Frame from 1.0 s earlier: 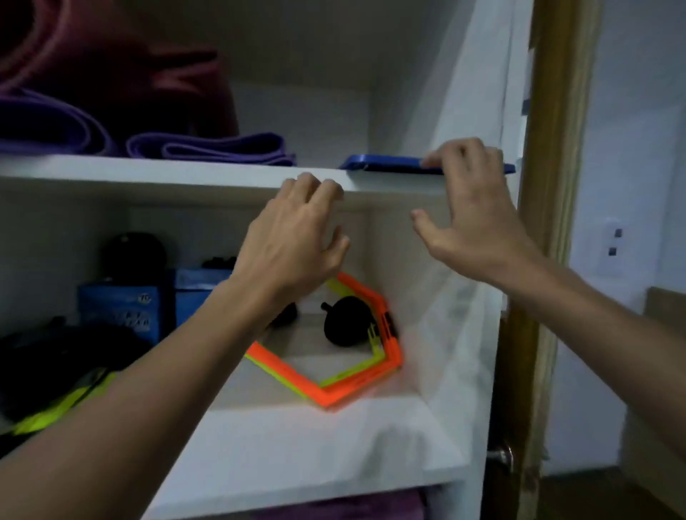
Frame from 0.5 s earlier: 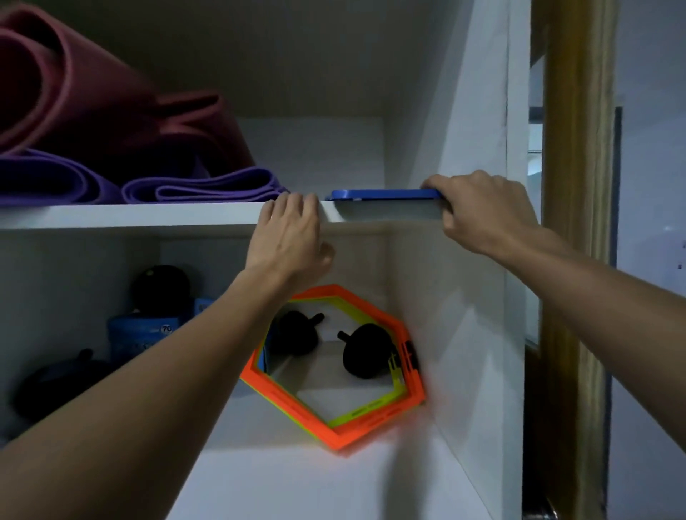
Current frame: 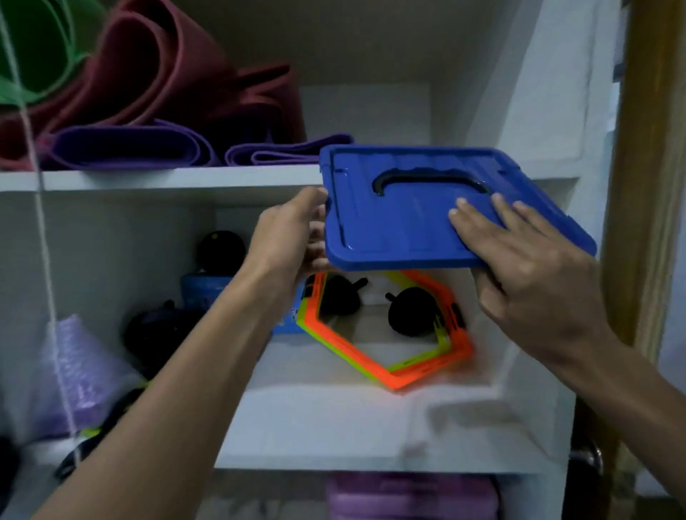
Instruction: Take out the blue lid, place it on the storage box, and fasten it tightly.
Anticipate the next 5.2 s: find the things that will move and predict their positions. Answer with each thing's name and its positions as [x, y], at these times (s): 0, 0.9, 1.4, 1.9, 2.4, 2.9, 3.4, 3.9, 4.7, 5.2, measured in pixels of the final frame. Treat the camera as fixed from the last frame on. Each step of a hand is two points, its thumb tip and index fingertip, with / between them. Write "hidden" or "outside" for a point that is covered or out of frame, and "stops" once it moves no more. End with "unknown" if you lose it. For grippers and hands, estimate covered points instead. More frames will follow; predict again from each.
blue plastic lid with black handle: [439, 206] outside outside outside outside outside outside outside outside outside
left hand: [327, 197]/[346, 221] outside outside outside outside outside outside outside outside outside
right hand: [487, 261]/[466, 211] outside outside outside outside outside outside outside outside outside

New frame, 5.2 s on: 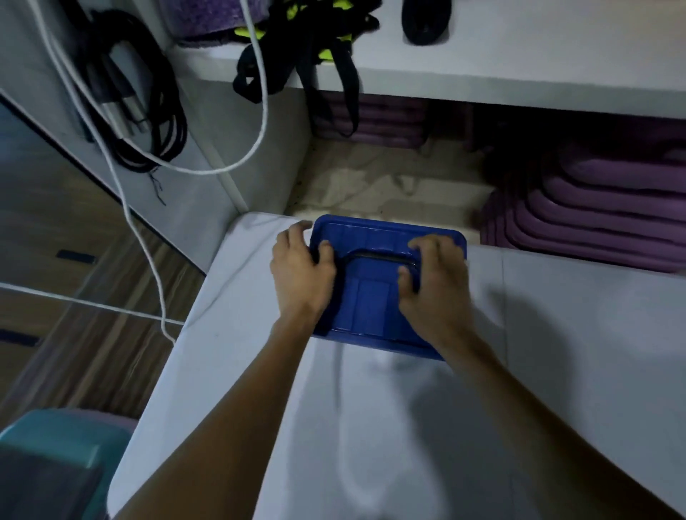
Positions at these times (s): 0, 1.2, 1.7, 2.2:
blue plastic lid with black handle: [384, 284] [383, 284] [385, 285] [514, 282]
clear storage box with grey latches: [374, 349] [374, 349] [376, 348] [490, 347]
left hand: [323, 242]/[311, 227] [323, 269]/[303, 271] [325, 264]/[315, 279] [432, 264]/[431, 274]
right hand: [403, 269]/[412, 247] [352, 286]/[350, 251] [455, 289]/[465, 287] [611, 294]/[594, 306]

